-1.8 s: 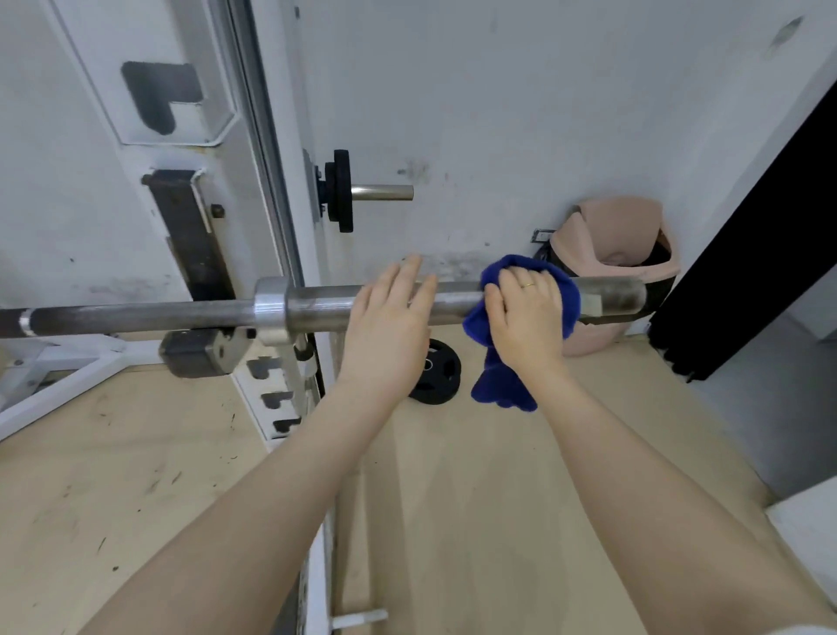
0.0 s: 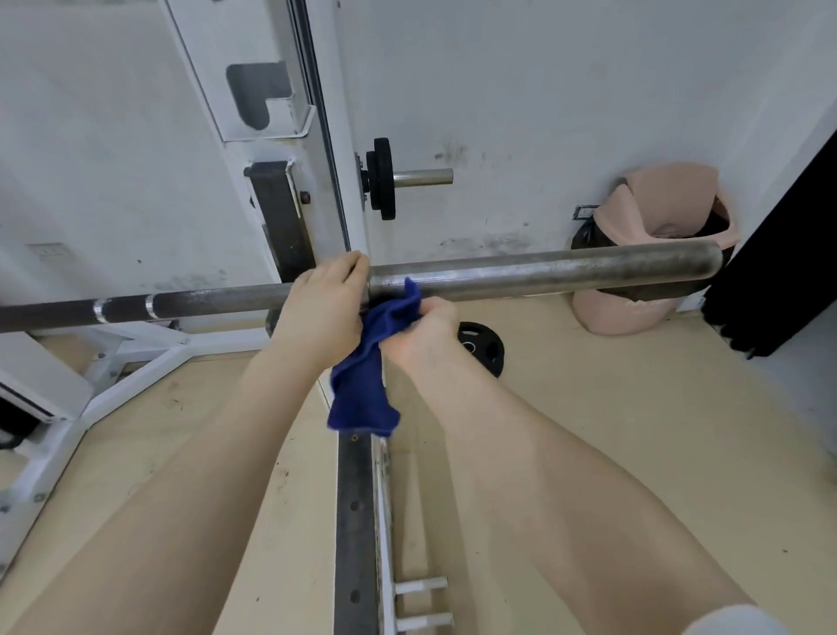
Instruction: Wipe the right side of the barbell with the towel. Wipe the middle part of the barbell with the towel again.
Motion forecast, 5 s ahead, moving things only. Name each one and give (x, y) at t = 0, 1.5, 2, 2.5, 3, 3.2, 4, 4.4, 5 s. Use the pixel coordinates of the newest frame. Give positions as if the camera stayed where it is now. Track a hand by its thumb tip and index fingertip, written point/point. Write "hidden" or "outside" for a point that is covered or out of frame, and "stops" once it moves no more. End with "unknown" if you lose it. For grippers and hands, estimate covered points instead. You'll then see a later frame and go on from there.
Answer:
blue towel: (369, 360) (342, 502) outside outside outside outside outside outside outside
left hand: (354, 308)/(362, 249) (290, 350)/(324, 342) outside outside outside outside outside outside outside
right hand: (402, 304)/(397, 305) (293, 348)/(267, 366) outside outside outside outside outside outside outside

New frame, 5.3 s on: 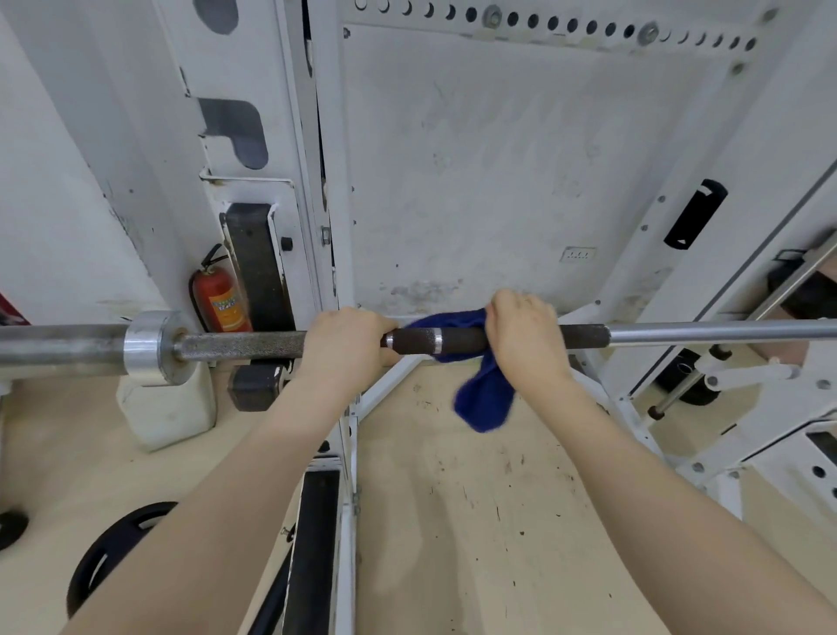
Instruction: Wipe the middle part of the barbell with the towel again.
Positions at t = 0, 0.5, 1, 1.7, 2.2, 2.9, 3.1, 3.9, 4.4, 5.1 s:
blue towel: (481, 373) (501, 374) (530, 367) (609, 339) (665, 391) (634, 354) (629, 368) (529, 383) (410, 363) (415, 388)
left hand: (400, 335)/(394, 328) (397, 335)/(392, 328) (401, 342)/(391, 322) (513, 330)/(499, 292) (660, 344)/(655, 335) (589, 303)/(579, 282) (485, 357)/(476, 318) (461, 346)/(466, 320) (356, 351)/(363, 304) (359, 346)/(344, 315)
right hand: (498, 321)/(502, 328) (508, 310)/(519, 330) (551, 311)/(563, 332) (613, 285)/(607, 306) (693, 266)/(653, 269) (648, 288)/(639, 261) (546, 314)/(550, 322) (535, 338)/(543, 333) (406, 332)/(411, 322) (434, 319)/(429, 314)

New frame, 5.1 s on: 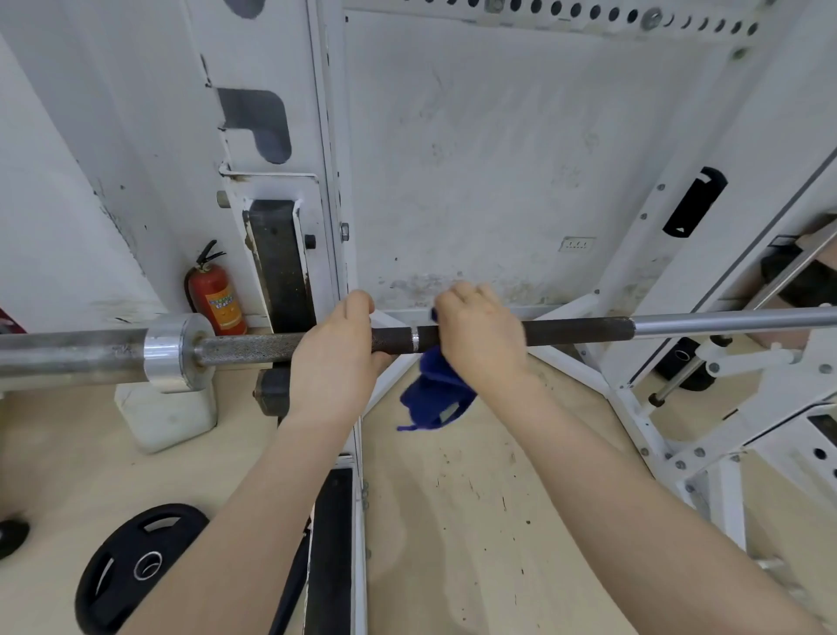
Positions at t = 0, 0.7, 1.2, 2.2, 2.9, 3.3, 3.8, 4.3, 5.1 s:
blue towel: (439, 386) (551, 345) (592, 338) (602, 338) (587, 381) (584, 364) (623, 448) (595, 375) (445, 389)
left hand: (383, 345)/(368, 314) (418, 358)/(399, 316) (507, 351)/(502, 329) (501, 349)/(505, 327) (563, 318)/(558, 299) (562, 316)/(575, 315) (600, 328)/(612, 337) (587, 322)/(602, 286) (401, 338)/(402, 331)
right hand: (457, 316)/(451, 310) (564, 314)/(567, 309) (593, 339)/(604, 317) (604, 346)/(613, 325) (583, 289)/(554, 301) (628, 323)/(598, 329) (630, 327)/(640, 335) (610, 303)/(598, 280) (448, 311)/(438, 333)

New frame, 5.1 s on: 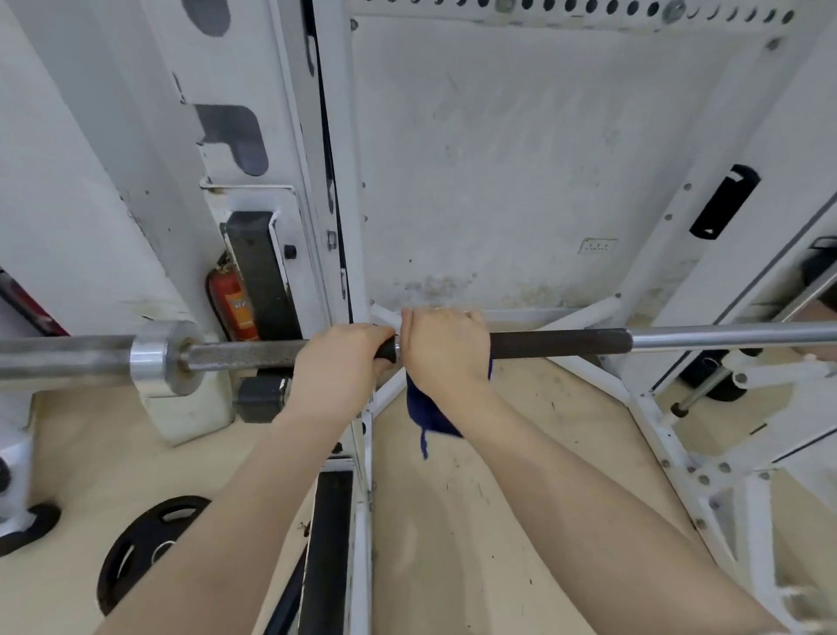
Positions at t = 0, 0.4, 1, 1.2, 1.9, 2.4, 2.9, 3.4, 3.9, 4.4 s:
blue towel: (429, 399) (433, 400) (433, 379) (528, 382) (552, 390) (543, 383) (523, 372) (494, 371) (390, 370) (396, 380)
left hand: (385, 348)/(387, 340) (386, 346)/(389, 338) (384, 349)/(391, 337) (380, 357)/(387, 342) (483, 361)/(468, 339) (482, 365)/(466, 351) (483, 357)/(464, 345) (462, 349)/(466, 319) (359, 378)/(357, 353) (363, 360)/(345, 338)
right hand: (433, 320)/(425, 342) (428, 312)/(432, 335) (442, 313)/(453, 332) (544, 315)/(551, 335) (544, 311)/(541, 331) (548, 330)/(554, 332) (551, 334)/(546, 335) (517, 323)/(513, 333) (386, 316)/(404, 334) (405, 312)/(413, 340)

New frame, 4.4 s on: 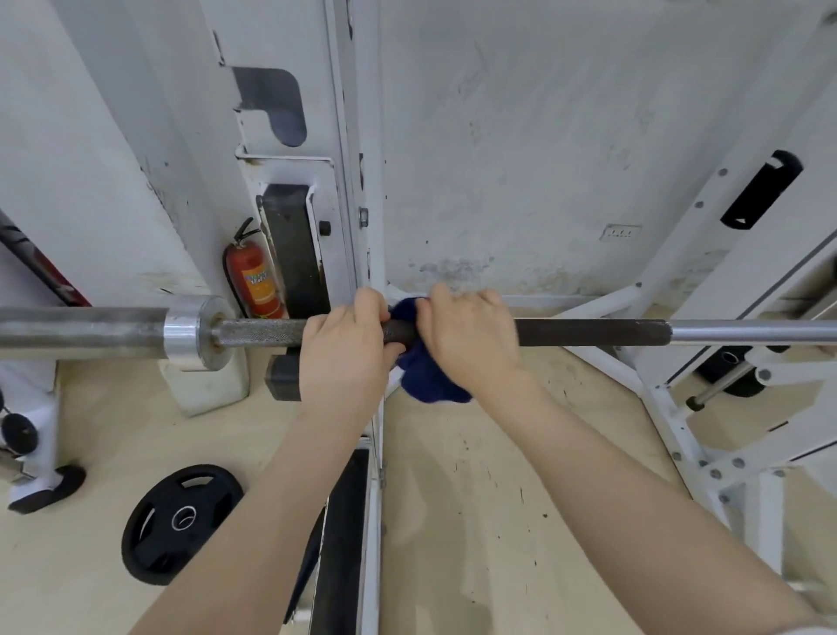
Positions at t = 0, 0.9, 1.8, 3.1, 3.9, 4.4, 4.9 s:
blue towel: (425, 364) (523, 379) (635, 355) (538, 370) (416, 425) (487, 355) (472, 366)
left hand: (393, 342)/(376, 319) (462, 357)/(457, 316) (496, 345)/(498, 324) (404, 311)/(415, 276) (410, 340)/(416, 308) stops
right hand: (437, 294)/(442, 323) (531, 296)/(535, 316) (598, 299)/(590, 313) (447, 365)/(473, 359) (483, 358)/(456, 349) (525, 340)/(515, 318) (537, 364)/(510, 350)

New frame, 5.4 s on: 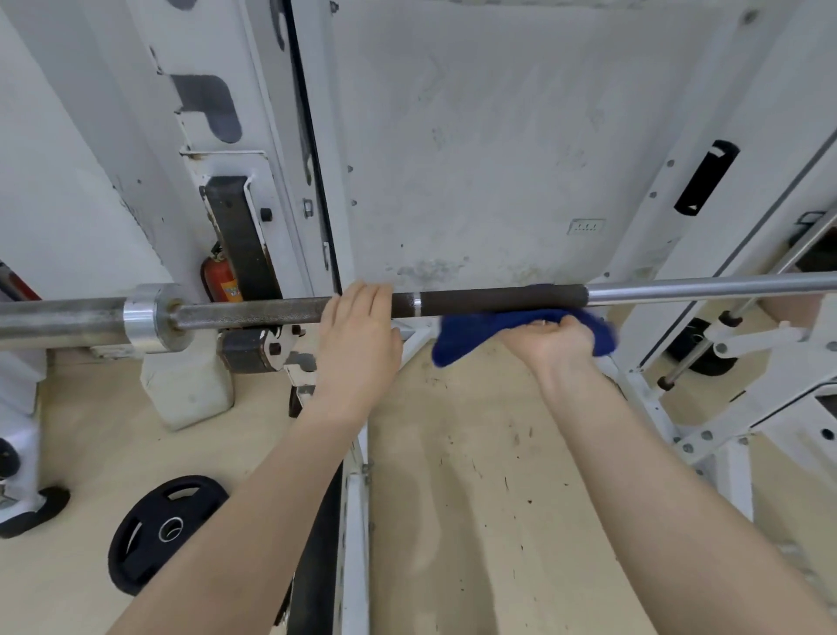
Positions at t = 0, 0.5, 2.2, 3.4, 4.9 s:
blue towel: (517, 325) (621, 321) (570, 313) (473, 327) (534, 322)
left hand: (388, 326)/(383, 286) (520, 292)/(512, 274) (497, 309)/(500, 290) (397, 307)/(392, 286) (440, 305)/(447, 290)
right hand: (547, 314)/(541, 295) (598, 318)/(595, 305) (575, 289)/(588, 283) (522, 294)/(493, 295) (586, 286)/(576, 293)

